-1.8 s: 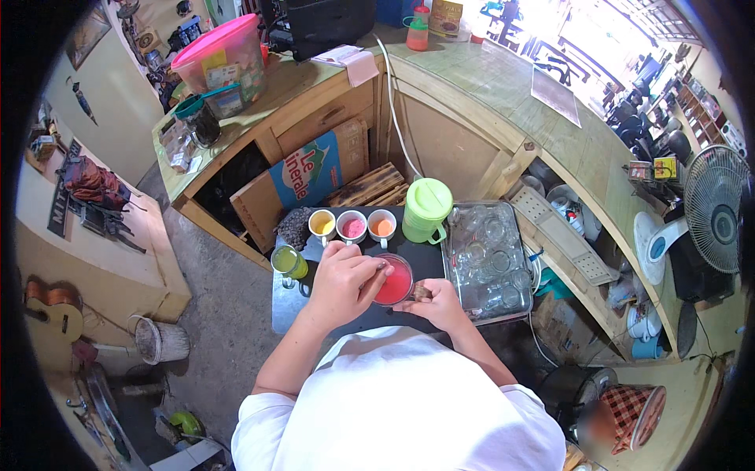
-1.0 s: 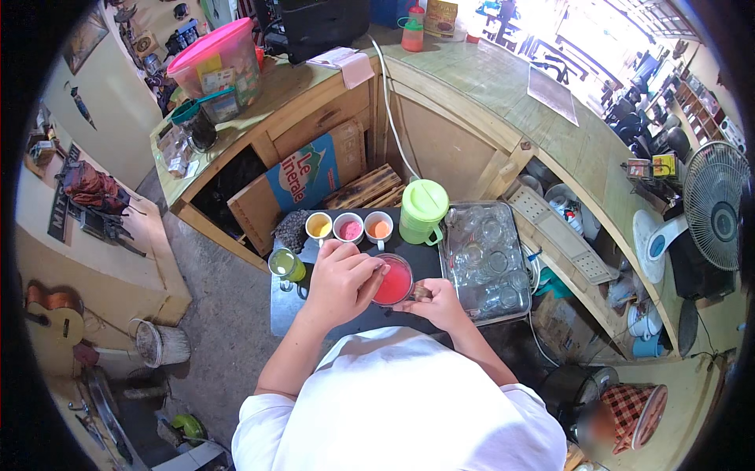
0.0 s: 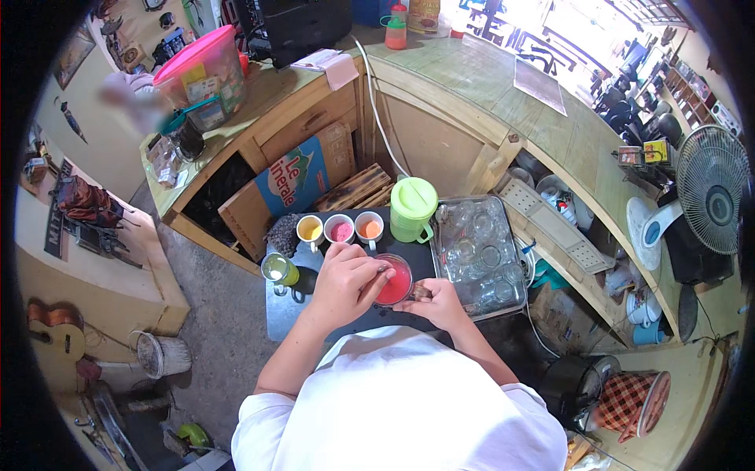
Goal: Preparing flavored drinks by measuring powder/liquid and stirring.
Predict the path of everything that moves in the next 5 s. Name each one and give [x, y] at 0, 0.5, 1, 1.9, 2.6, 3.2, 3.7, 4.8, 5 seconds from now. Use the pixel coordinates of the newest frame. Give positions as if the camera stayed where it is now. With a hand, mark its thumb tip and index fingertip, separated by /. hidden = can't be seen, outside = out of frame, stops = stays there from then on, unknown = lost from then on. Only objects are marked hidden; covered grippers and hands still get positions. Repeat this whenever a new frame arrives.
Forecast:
metal spoon: [387, 274] [386, 277] [384, 277] [380, 276] [374, 266] [379, 271] [378, 272] [377, 258] [380, 256]
left hand: [386, 276]/[383, 271] [387, 279]/[384, 274] [386, 278]/[382, 273] [381, 275]/[378, 272] [377, 268]/[374, 262] [380, 274]/[378, 267] [380, 274]/[376, 269] [374, 260]/[374, 254] [376, 259]/[378, 252]
right hand: [397, 309]/[405, 303] [394, 311]/[402, 306] [392, 311]/[403, 307] [390, 309]/[402, 306] [394, 307]/[403, 305] [392, 308]/[397, 303] [388, 312]/[391, 304] [393, 299]/[394, 292] [392, 298]/[393, 289]

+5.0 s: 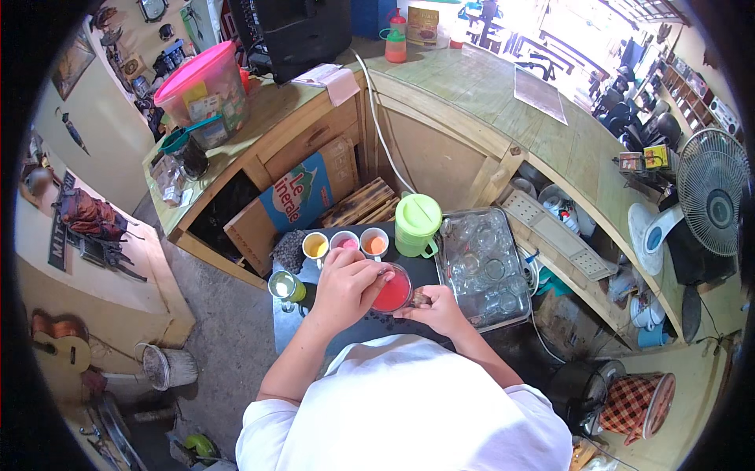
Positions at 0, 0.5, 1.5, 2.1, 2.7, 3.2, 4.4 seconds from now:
metal spoon: [387, 277] [384, 274] [382, 279] [376, 284] [375, 288] [370, 284] [378, 289]
left hand: [383, 279]/[385, 273] [384, 277]/[384, 272] [381, 284]/[381, 277] [376, 286]/[374, 280] [375, 290]/[373, 286] [373, 288]/[369, 284] [381, 292]/[378, 287]

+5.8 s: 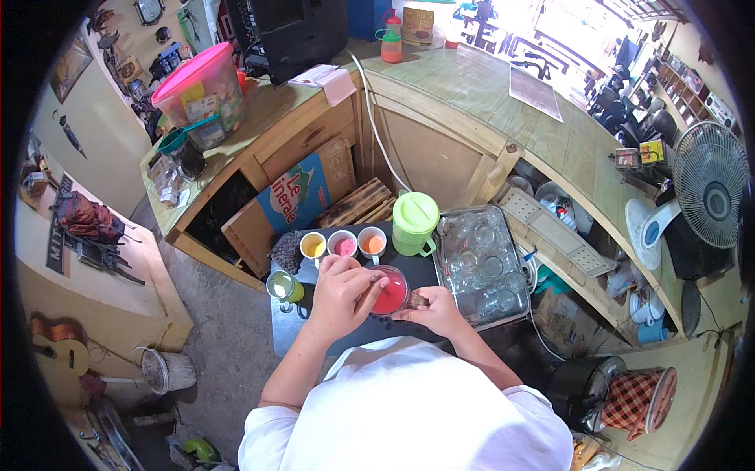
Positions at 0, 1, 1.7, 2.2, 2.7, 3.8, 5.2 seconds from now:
glass mug of red drink: [389, 291] [391, 291] [388, 293] [384, 294] [384, 294] [374, 294] [370, 290]
metal spoon: [381, 283] [380, 280] [380, 284] [372, 283] [370, 288] [362, 289] [356, 279]
left hand: [381, 285]/[379, 279] [380, 283]/[379, 279] [380, 287]/[378, 282] [376, 285]/[374, 282] [376, 290]/[372, 286] [364, 292]/[365, 288] [358, 281]/[356, 276]

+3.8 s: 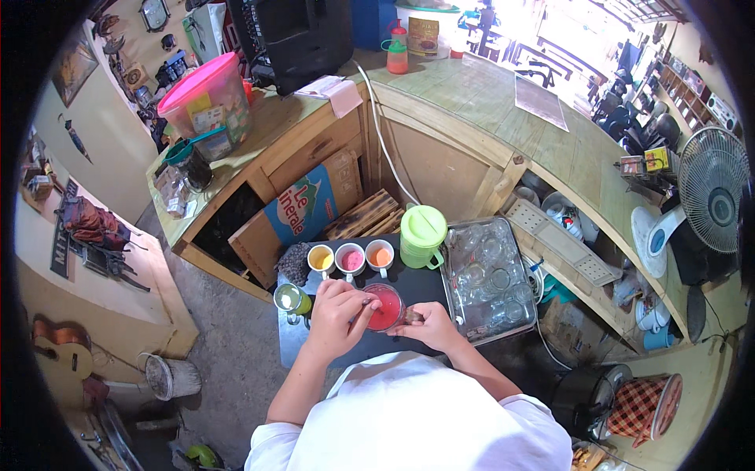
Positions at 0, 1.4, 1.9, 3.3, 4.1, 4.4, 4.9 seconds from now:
metal spoon: [370, 304] [365, 293] [368, 294] [374, 302] [374, 318] stops
left hand: [373, 306]/[373, 302] [366, 296]/[364, 290] [371, 296]/[368, 291] [377, 305]/[376, 301] [362, 324]/[362, 319] [372, 320]/[373, 315] [371, 316]/[371, 314]
right hand: [396, 331]/[405, 329] [394, 326]/[411, 325] [391, 329]/[414, 327] [398, 330]/[417, 329] [400, 328]/[431, 325] [400, 328]/[426, 327] [398, 332]/[423, 332]

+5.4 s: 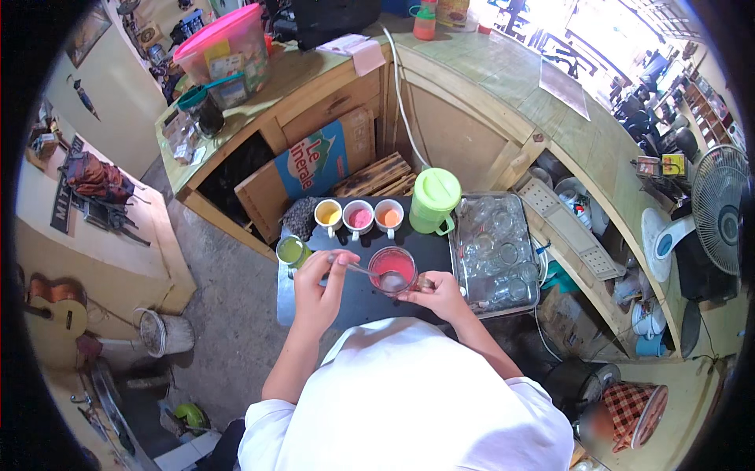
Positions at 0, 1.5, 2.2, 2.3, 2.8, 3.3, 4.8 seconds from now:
glass mug of red drink: [393, 270] [344, 265] [327, 253] [327, 254] [326, 258] [322, 257] [320, 251]
metal spoon: [368, 272] [311, 273] [286, 263] [290, 264] [318, 260] [340, 260] [435, 253]
left hand: [346, 258]/[354, 261] [282, 294]/[291, 288] [259, 287]/[269, 280] [261, 287]/[271, 280] [285, 279]/[296, 272] [304, 277]/[317, 271] [419, 278]/[425, 276]
right hand: [404, 293]/[423, 298] [358, 278]/[352, 287] [332, 272]/[326, 282] [330, 274]/[324, 284] [330, 290]/[324, 283] [324, 286]/[325, 278] [469, 262]/[470, 255]

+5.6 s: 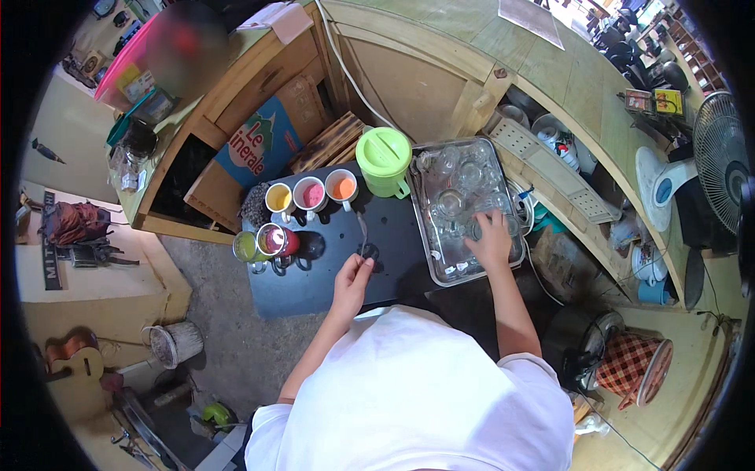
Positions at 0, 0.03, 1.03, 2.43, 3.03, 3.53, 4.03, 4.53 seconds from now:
metal spoon: [365, 232] [366, 233] [347, 253] [351, 258] [384, 241] [384, 241] [360, 248] [363, 249]
empty clear glass mug: [478, 221] [478, 222] [382, 241] [369, 259] [361, 259] [357, 252] stops
left hand: [369, 262]/[366, 271] [368, 261]/[365, 273] [335, 267]/[328, 270] [381, 276]/[350, 240] [370, 278]/[347, 243] [367, 271]/[346, 237] [365, 272]/[343, 239] [338, 242]/[340, 228]
right hand: [469, 241]/[475, 216] [469, 243]/[477, 219] [409, 231]/[394, 232] [391, 237]/[375, 240] [380, 240]/[376, 233] [384, 247]/[377, 237] [362, 256]/[356, 244] [363, 254]/[361, 248]

